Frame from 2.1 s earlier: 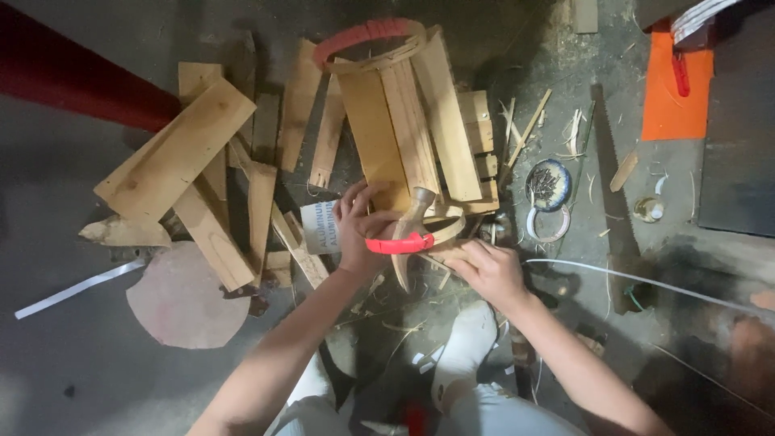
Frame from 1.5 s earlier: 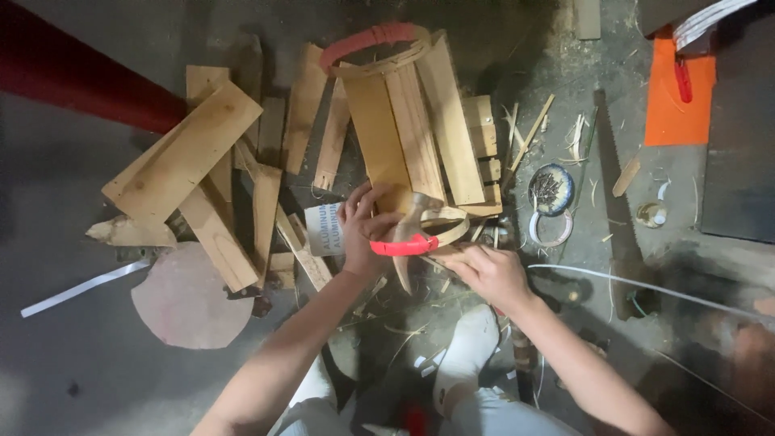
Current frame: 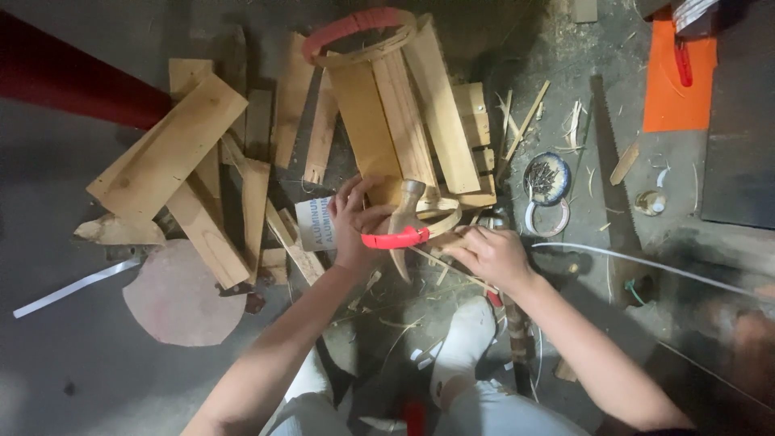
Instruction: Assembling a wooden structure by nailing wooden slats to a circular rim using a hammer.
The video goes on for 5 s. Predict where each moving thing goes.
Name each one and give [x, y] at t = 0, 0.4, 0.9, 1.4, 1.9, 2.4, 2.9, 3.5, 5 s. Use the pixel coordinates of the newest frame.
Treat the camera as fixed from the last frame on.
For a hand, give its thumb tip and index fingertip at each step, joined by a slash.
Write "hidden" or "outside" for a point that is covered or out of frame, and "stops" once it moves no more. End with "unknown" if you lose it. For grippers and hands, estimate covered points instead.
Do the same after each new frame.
wooden slat basket with red-wrapped rims: [397, 127] [396, 130] [397, 125] [405, 120] [402, 113] [402, 107] [404, 113] [408, 112] [412, 138]
claw hammer: [460, 247] [460, 245] [461, 316] stops
left hand: [404, 215]/[404, 209] [405, 216]/[403, 211] [403, 226]/[384, 185] [403, 225]/[392, 192] [399, 206]/[365, 175] [387, 196]/[354, 165] [392, 208]/[353, 171] [386, 203]/[352, 168] [379, 225]/[357, 180]
right hand: [445, 248]/[458, 238] [441, 250]/[456, 237] [443, 315]/[447, 306] [480, 195]/[490, 160] [460, 174]/[457, 168] [440, 185]/[441, 189] [472, 179]/[450, 176] [435, 200]/[441, 172] [452, 78]/[453, 84]

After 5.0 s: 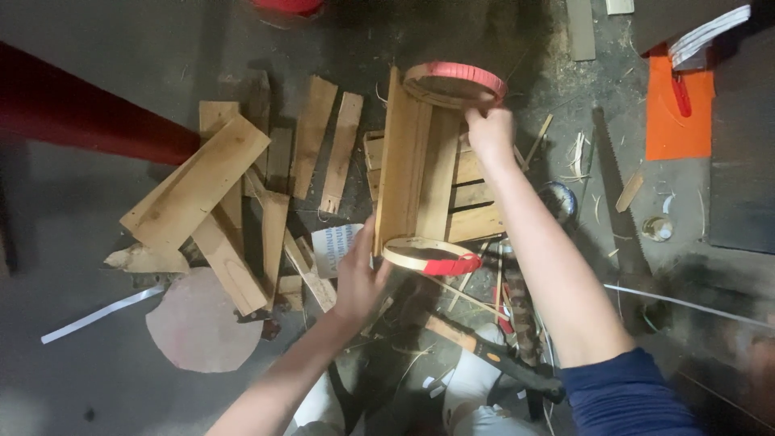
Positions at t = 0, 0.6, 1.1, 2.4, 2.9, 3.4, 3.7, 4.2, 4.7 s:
small nail: hidden hidden hidden hidden hidden hidden hidden [554, 207] [501, 237]
left hand: [395, 252]/[375, 209] [396, 204]/[385, 186] [401, 205]/[389, 204] [352, 225]/[357, 211] [410, 286]/[424, 269] [416, 282]/[425, 267] [416, 280]/[424, 268] [411, 283]/[420, 269] [413, 283]/[427, 264]
right hand: [463, 114]/[464, 119] [470, 112]/[467, 113] [456, 131]/[476, 112] [444, 265]/[439, 247] [443, 265]/[438, 250] [569, 230]/[573, 222] [553, 212]/[564, 207] [554, 212]/[557, 208] [506, 243]/[504, 237]

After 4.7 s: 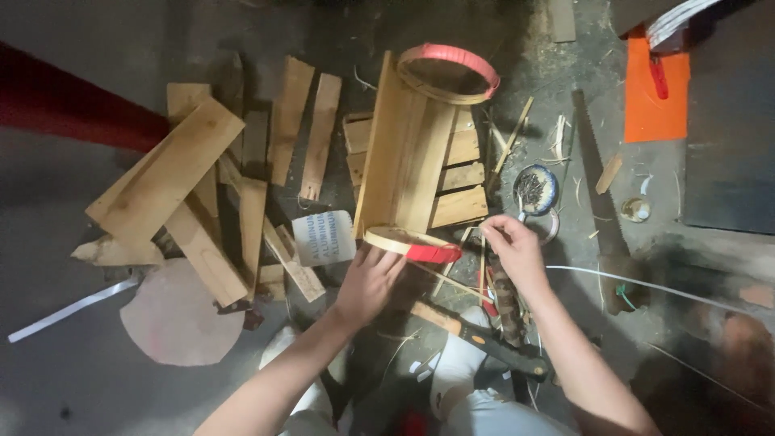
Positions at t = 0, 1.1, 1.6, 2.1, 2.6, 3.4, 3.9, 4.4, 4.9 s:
claw hammer: [463, 329] [463, 329] [463, 329] [463, 329] [461, 330] [465, 335] [460, 297] stops
small nail: [480, 225] [405, 235] [405, 235] [404, 238] hidden hidden hidden hidden hidden
left hand: [394, 275]/[407, 255] [400, 269]/[405, 248] [401, 270]/[405, 248] [400, 261]/[405, 250] [398, 265]/[404, 249] [400, 266]/[408, 246] [397, 269]/[395, 264] [400, 271]/[390, 271] [394, 268]/[389, 268]
right hand: [485, 231]/[483, 225] [410, 235]/[421, 233] [409, 239]/[422, 236] [410, 241]/[418, 240] [445, 324]/[449, 306] [448, 337]/[449, 318] [442, 298]/[453, 279] stops

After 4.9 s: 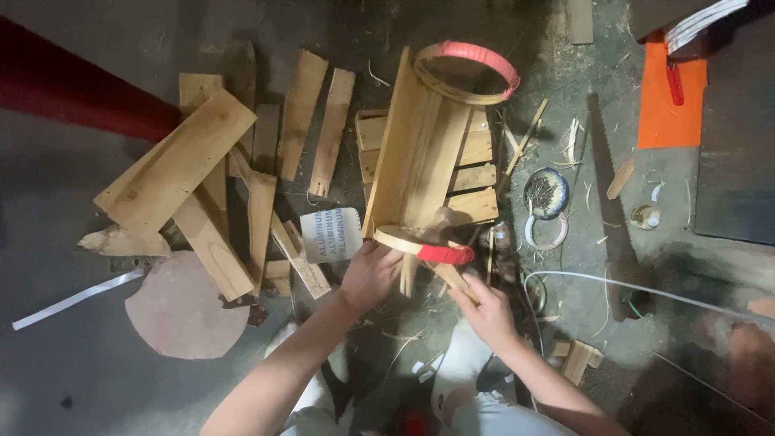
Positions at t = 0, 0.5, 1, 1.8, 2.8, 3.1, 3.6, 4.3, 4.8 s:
claw hammer: [470, 296] [471, 298] [477, 309] [471, 296] [466, 297] [465, 296] [465, 296] [467, 293] [479, 333]
left hand: [403, 264]/[397, 264] [402, 266]/[406, 258] [398, 269]/[411, 249] [398, 268]/[404, 259] [405, 268]/[400, 261] [402, 267]/[395, 263] [401, 271]/[398, 264] [401, 269]/[395, 266] [397, 273]/[414, 247]
right hand: [452, 293]/[461, 276] [456, 300]/[464, 282] [465, 309]/[473, 292] [458, 297]/[467, 280] [451, 300]/[460, 281] [451, 299]/[461, 281] [451, 296]/[458, 282] [451, 296]/[462, 277] [462, 329]/[461, 319]

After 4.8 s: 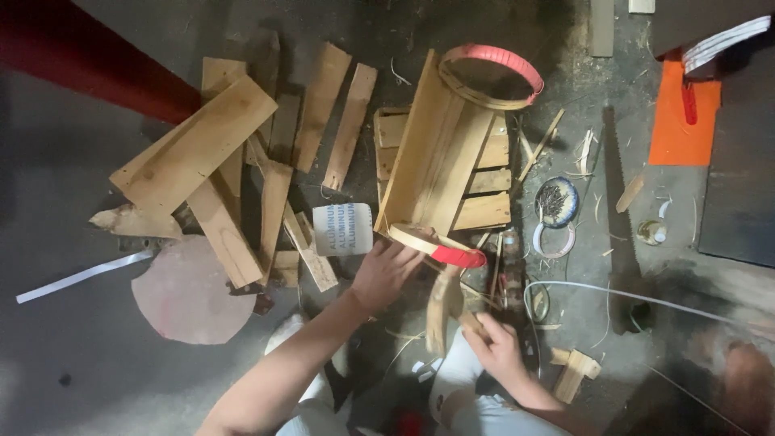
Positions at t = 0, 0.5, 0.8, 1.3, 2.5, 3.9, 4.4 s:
wooden slat basket with red-wrapped rims: [449, 156] [436, 152] [439, 152] [434, 149] [439, 143] [451, 149] [454, 155]
claw hammer: [486, 337] [488, 342] [481, 334] [476, 331] [480, 336] [491, 287] [494, 290]
left hand: [404, 272]/[423, 248] [410, 274]/[427, 249] [418, 274]/[417, 252] [434, 246]/[442, 242] [340, 204]/[341, 196] [392, 217]/[394, 177] [407, 249]/[378, 201]
right hand: [466, 332]/[466, 321] [472, 343]/[477, 328] [467, 337]/[475, 323] [465, 331]/[473, 320] [469, 339]/[479, 321] [478, 290]/[490, 277] [482, 292]/[491, 280]

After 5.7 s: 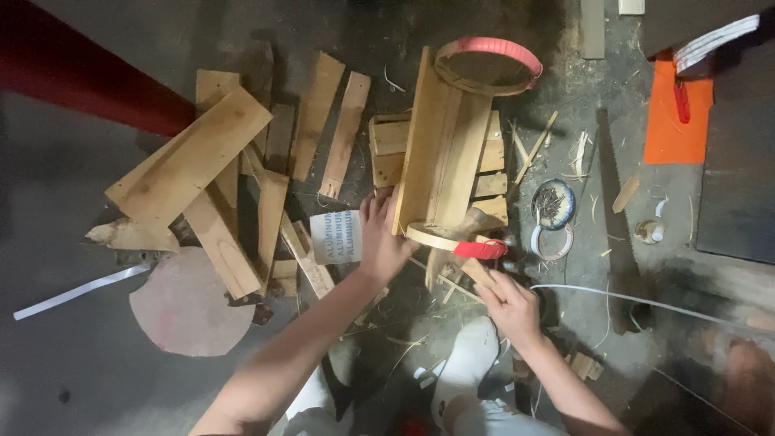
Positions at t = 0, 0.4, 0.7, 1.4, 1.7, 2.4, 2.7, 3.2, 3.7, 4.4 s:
claw hammer: [492, 288] [492, 289] [490, 286] [494, 281] [492, 278] [492, 276] [477, 332] [480, 342] stops
left hand: [431, 233]/[404, 178] [432, 231]/[403, 180] [436, 228]/[400, 179] [432, 226]/[400, 177] [436, 227]/[401, 179] [435, 228]/[405, 183] [425, 224]/[405, 185] [399, 221]/[396, 198] [420, 234]/[409, 219] [408, 206]/[399, 187]
right hand: [481, 287]/[489, 274] [479, 288]/[489, 275] [479, 284]/[486, 272] [482, 280]/[491, 268] [478, 278]/[488, 263] [485, 276]/[489, 263] [466, 329]/[466, 316] [482, 284]/[479, 269] [493, 179]/[481, 173] [481, 189]/[484, 169]

